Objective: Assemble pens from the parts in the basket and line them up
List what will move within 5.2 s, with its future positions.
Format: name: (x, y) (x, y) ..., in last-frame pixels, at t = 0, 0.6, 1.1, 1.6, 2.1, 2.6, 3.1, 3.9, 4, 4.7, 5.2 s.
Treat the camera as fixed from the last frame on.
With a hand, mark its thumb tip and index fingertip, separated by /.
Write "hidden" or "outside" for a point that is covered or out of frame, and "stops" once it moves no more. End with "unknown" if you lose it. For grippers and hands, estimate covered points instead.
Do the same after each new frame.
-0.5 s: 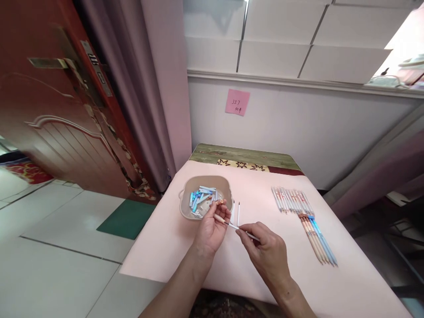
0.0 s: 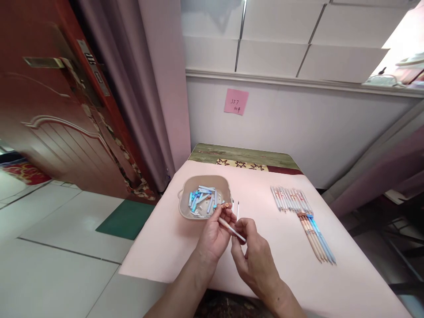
beige pen lower barrel: (226, 224) (228, 239) (234, 236) (258, 232) (251, 233) (251, 232) (253, 235) (249, 232) (250, 232) (245, 233) (252, 238)
orange patterned pen upper barrel: (226, 206) (236, 215) (239, 216) (231, 215) (231, 219) (231, 219) (233, 220) (229, 217) (229, 217) (230, 219) (232, 219)
white pen refill: (239, 236) (231, 250) (245, 250) (244, 221) (240, 224) hidden hidden hidden hidden hidden hidden
left hand: (222, 205)/(225, 204) (233, 214)/(234, 215) (235, 214)/(237, 216) (228, 211)/(231, 215) (233, 215)/(231, 219) (234, 216)/(233, 219) (238, 218)/(235, 219) (236, 217)/(232, 215) (236, 218)/(232, 215) (237, 219)/(235, 217) (240, 221)/(241, 223)
right hand: (236, 240)/(235, 226) (237, 235)/(226, 231) (239, 242)/(233, 236) (254, 231)/(251, 226) (249, 233)/(245, 225) (252, 236)/(253, 236) (251, 234)/(251, 236) (250, 237)/(251, 233) (251, 235)/(252, 237) (253, 235)/(251, 247) (250, 238)/(250, 240)

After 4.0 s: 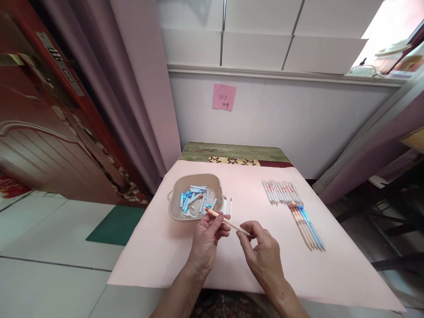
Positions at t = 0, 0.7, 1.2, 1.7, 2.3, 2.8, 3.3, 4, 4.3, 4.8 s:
beige pen lower barrel: (240, 230) (235, 232) (242, 235) (243, 232) (247, 226) (255, 206) (252, 200) (259, 197) (252, 200) (251, 198)
orange patterned pen upper barrel: (218, 216) (219, 218) (221, 218) (225, 211) (236, 207) (246, 189) (242, 187) (251, 185) (242, 187) (242, 188)
left hand: (225, 216)/(222, 213) (226, 218)/(224, 216) (229, 220)/(231, 221) (236, 215)/(236, 219) (244, 216)/(243, 221) (253, 197)/(251, 203) unknown
right hand: (241, 233)/(242, 234) (243, 232)/(241, 244) (239, 236)/(240, 238) (236, 234)/(238, 235) (243, 233)/(241, 235) (249, 212)/(247, 217) (248, 203)/(245, 209) (257, 203)/(253, 209) (252, 208)/(248, 214) (250, 211)/(248, 217)

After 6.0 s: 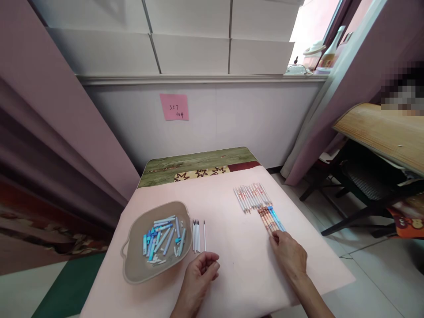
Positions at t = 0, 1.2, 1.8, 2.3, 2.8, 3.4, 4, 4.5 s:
beige pen lower barrel: (272, 235) (267, 247) stops
orange patterned pen upper barrel: (264, 219) (257, 226) stops
white pen refill: (205, 236) (205, 236) (205, 236) (195, 240) (186, 240) (186, 240) hidden hidden
light blue pen barrel: hidden hidden hidden hidden hidden (175, 263) (193, 241) (198, 245)
left hand: (220, 262)/(219, 260) (142, 252)/(147, 252) (142, 249)/(149, 246) (163, 256)/(162, 248) (160, 242)/(156, 247) (162, 269)/(164, 266) (158, 230)/(164, 229) (157, 239)/(164, 234)
right hand: (274, 237)/(273, 240) (222, 250)/(224, 255) (205, 259)/(206, 263) (199, 255)/(204, 245) (206, 252)/(208, 249) (176, 258)/(181, 260) (196, 249)/(195, 245) (200, 244)/(197, 246)

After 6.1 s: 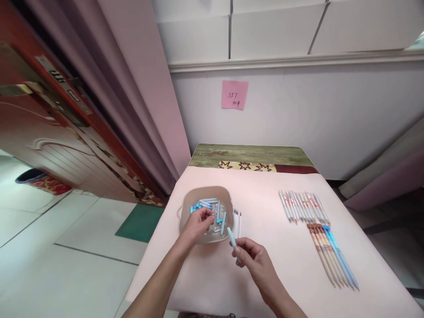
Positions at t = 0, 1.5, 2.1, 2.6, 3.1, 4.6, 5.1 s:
light blue pen barrel: (233, 239) (240, 239) (239, 244) (238, 244) (240, 244) (237, 237) (234, 237)
left hand: (215, 217)/(214, 220) (208, 216)/(211, 217) (206, 217)/(210, 218) (214, 206)/(217, 208) (213, 203)/(216, 205) (208, 213)/(209, 213) (229, 229)/(234, 223)

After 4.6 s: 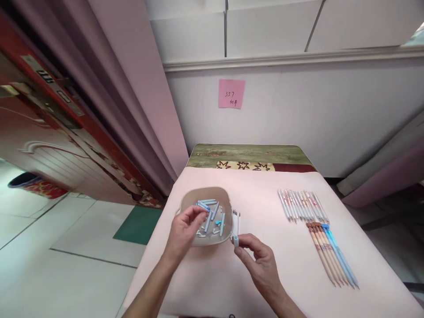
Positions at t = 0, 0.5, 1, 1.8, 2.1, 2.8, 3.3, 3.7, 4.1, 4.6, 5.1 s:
light blue pen barrel: (236, 240) (233, 240) (232, 244) (240, 246) (240, 246) (239, 244) (239, 243) (239, 241) (240, 243) (241, 251) (242, 270)
left hand: (206, 216)/(208, 215) (228, 232)/(233, 225) (227, 238)/(238, 227) (204, 224)/(209, 224) (204, 222)/(208, 221) unknown
right hand: (237, 249)/(232, 243) (235, 250)/(230, 245) (235, 253)/(230, 247) (238, 253)/(237, 249) (238, 253)/(238, 250) (238, 252)/(237, 249) (240, 252)/(237, 248) (242, 251)/(237, 245) (243, 253)/(238, 248) (245, 263)/(239, 254) (246, 282)/(241, 275)

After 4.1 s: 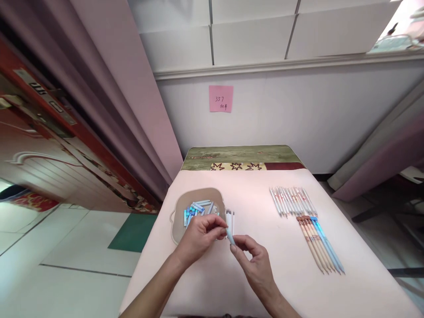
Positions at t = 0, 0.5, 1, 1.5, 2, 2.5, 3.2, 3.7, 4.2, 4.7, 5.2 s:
light blue pen barrel: (231, 238) (231, 245) (233, 262) (227, 266) (225, 268) (205, 220) (201, 212) (202, 202) (224, 196) (239, 209) hidden
left hand: (226, 229)/(228, 230) (228, 238)/(227, 238) (227, 260)/(234, 259) (225, 259)/(226, 257) (216, 258)/(217, 253) (201, 219)/(203, 219) (197, 215)/(200, 212) (196, 211)/(199, 212) (198, 210)/(201, 209) (205, 211)/(206, 209) (199, 213)/(199, 210)
right hand: (233, 246)/(229, 242) (235, 255)/(229, 247) (236, 273)/(232, 268) (232, 275)/(230, 261) (227, 278)/(228, 267) (206, 221)/(206, 218) (202, 208)/(204, 207) (204, 204)/(206, 202) (226, 198)/(228, 194) (243, 203)/(246, 207) (233, 192)/(233, 191)

